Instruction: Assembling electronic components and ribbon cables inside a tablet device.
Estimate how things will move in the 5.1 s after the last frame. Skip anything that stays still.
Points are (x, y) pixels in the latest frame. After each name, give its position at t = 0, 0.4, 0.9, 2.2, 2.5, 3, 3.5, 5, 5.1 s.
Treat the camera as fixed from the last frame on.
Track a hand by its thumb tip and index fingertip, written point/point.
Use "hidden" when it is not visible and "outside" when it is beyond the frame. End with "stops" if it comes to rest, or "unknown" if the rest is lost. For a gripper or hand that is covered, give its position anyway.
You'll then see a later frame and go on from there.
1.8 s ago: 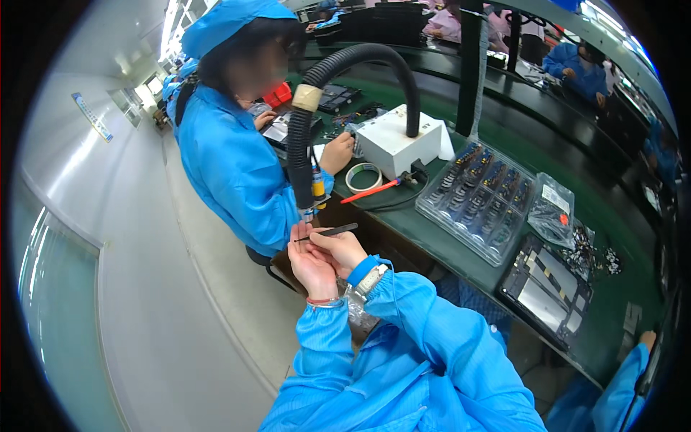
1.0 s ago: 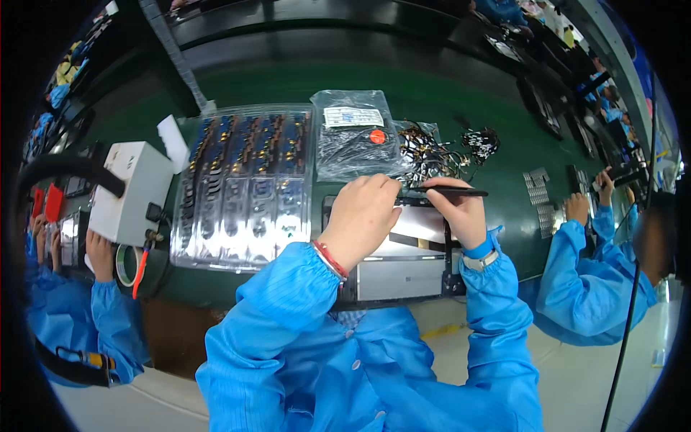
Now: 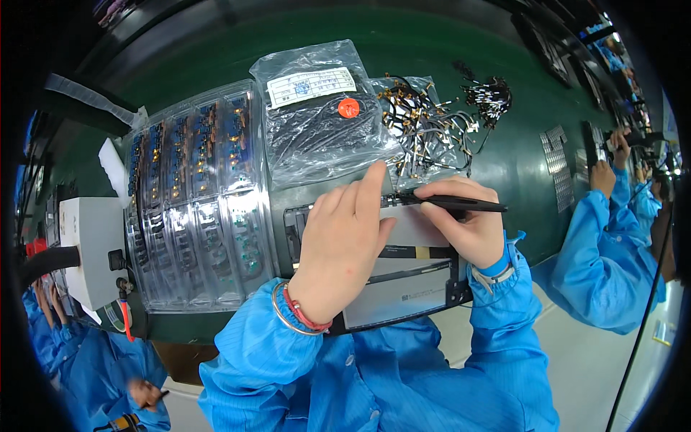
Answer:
black tweezers: (458, 202) (456, 200) (459, 203) (495, 308) (426, 350) (406, 351) (332, 326) (330, 396) (327, 388)
small blue circuit board with ribbon cable: hidden hidden hidden hidden hidden (154, 148) (282, 360) (279, 360) (274, 354)
left hand: (381, 221)/(380, 163) (382, 220)/(383, 160) (382, 222)/(382, 162) (135, 201)/(132, 189) (161, 144)/(166, 133) (143, 154)/(146, 140) (281, 393)/(293, 395) (280, 378)/(284, 382) (275, 372)/(276, 377)
right hand: (428, 207)/(421, 192) (426, 204)/(420, 188) (427, 206)/(420, 190) (479, 291)/(477, 284) (402, 327)/(403, 324) (376, 333)/(372, 328) (286, 343)/(266, 325) (313, 379)/(302, 375) (309, 377)/(295, 372)

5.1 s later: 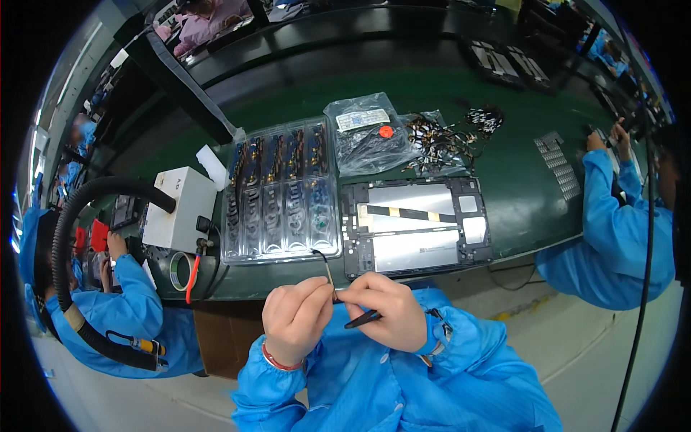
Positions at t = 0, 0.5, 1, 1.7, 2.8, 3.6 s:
black tweezers: (365, 319) (377, 295) (364, 313) (376, 318) (390, 265) (388, 274)
small blue circuit board with ribbon cable: (328, 272) (351, 246) (325, 278) (340, 302) (343, 266) (344, 265)
left hand: (324, 294)/(326, 282) (342, 273)/(341, 259) (240, 306)/(237, 298) (311, 290)/(304, 268) (345, 268)/(332, 257) (319, 258)/(320, 244)
right hand: (351, 308)/(341, 295) (357, 279)/(351, 264) (353, 311)/(334, 289) (357, 318)/(341, 299) (348, 275)/(346, 260) (350, 276)/(347, 260)

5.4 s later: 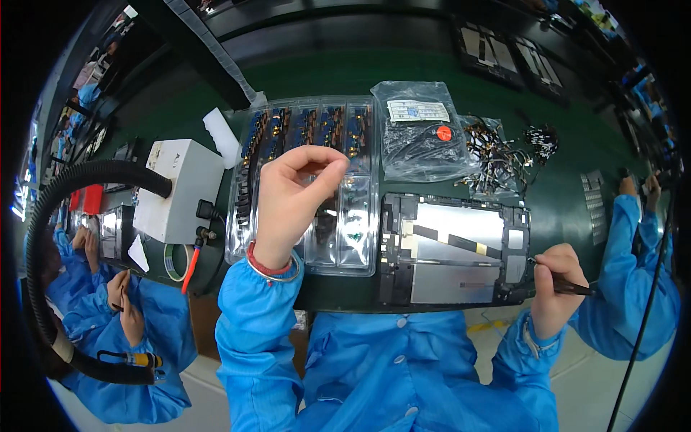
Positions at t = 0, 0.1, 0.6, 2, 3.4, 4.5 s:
black tweezers: (567, 285) (566, 288) (569, 289) (492, 245) (552, 237) (542, 227)
small blue circuit board with ribbon cable: (529, 270) (526, 282) (530, 281) (487, 230) (521, 219) (515, 215)
left hand: (339, 164)/(344, 155) (323, 154)/(324, 146) (312, 177)/(319, 168) (454, 237)/(472, 189) (432, 246)/(460, 221) (471, 240)/(471, 234)
right hand: (532, 265)/(536, 260) (534, 267)/(538, 262) (536, 274)/(540, 269) (500, 239)/(495, 214) (524, 228)/(528, 211) (533, 225)/(541, 201)

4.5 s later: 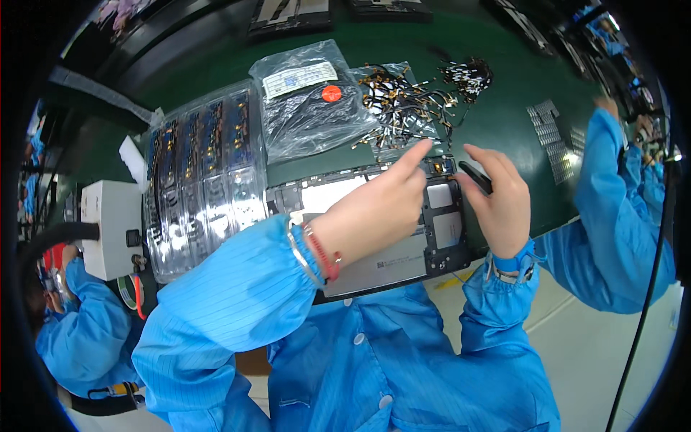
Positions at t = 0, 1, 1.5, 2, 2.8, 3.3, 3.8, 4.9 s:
black tweezers: (476, 177) (403, 208) hidden hidden (393, 200) (468, 236) hidden hidden
open tablet assembly: (373, 229) (369, 257) (491, 301) (396, 301) (360, 237) (371, 223) (412, 115) outside
open tablet assembly: (526, 27) (526, 27) (526, 27) (526, 27) (526, 27) (526, 27) (526, 27) outside
left hand: (385, 208)/(386, 200) (376, 305)/(392, 289) (456, 325)/(480, 294) (430, 312)/(476, 295) (395, 310)/(409, 283) (310, 304)/(287, 272) (311, 280)/(279, 226) (321, 292)/(323, 266)
right hand: (465, 175)/(469, 146) (410, 205)/(380, 191) (397, 143)/(375, 96) (477, 53)/(464, 3) (392, 201)/(374, 170) (459, 236)/(468, 213) (530, 141)/(515, 128) (452, 17)/(459, 23)

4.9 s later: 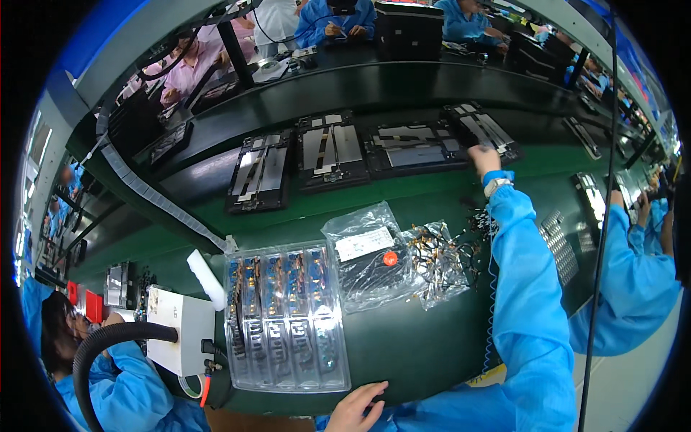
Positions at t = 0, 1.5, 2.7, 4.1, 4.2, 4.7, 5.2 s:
black tweezers: hidden (493, 389) (473, 412) (426, 283) (427, 282) (431, 280) (434, 284)
open tablet assembly: (483, 130) (384, 369) (412, 360) stops
left hand: (381, 402)/(385, 384) (361, 411)/(350, 371) (389, 413)/(390, 403) (401, 329)/(382, 312) stops
right hand: (477, 146)/(483, 149) (504, 380)/(460, 364) (476, 399)/(441, 407) (406, 289)/(402, 277) (406, 288)/(403, 276) (409, 290)/(405, 278) (415, 293)/(411, 282)

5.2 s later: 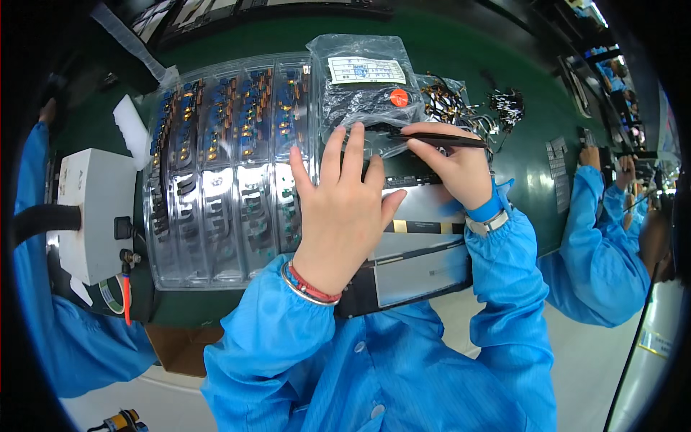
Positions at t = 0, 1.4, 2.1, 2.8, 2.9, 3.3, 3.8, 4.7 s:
black tweezers: (443, 139) (179, 394) (464, 185) (475, 187) (474, 188) (469, 186) (551, 259) (497, 315)
thin black plastic strip: (387, 136) (169, 422) (413, 177) (416, 180) (412, 180) (410, 177) hidden hidden
left hand: (392, 194)/(371, 164) (157, 403)/(139, 380) (405, 203)/(405, 171) (404, 206)/(410, 168) (404, 204)/(404, 161) (403, 202)/(402, 156) (271, 241)/(261, 197) (160, 112)/(163, 100)
right hand: (414, 145)/(409, 132) (175, 412)/(168, 412) (438, 186)/(434, 172) (442, 186)/(440, 173) (441, 188)/(439, 175) (438, 185)/(436, 171) (531, 238)/(529, 240) (473, 278)/(462, 277)

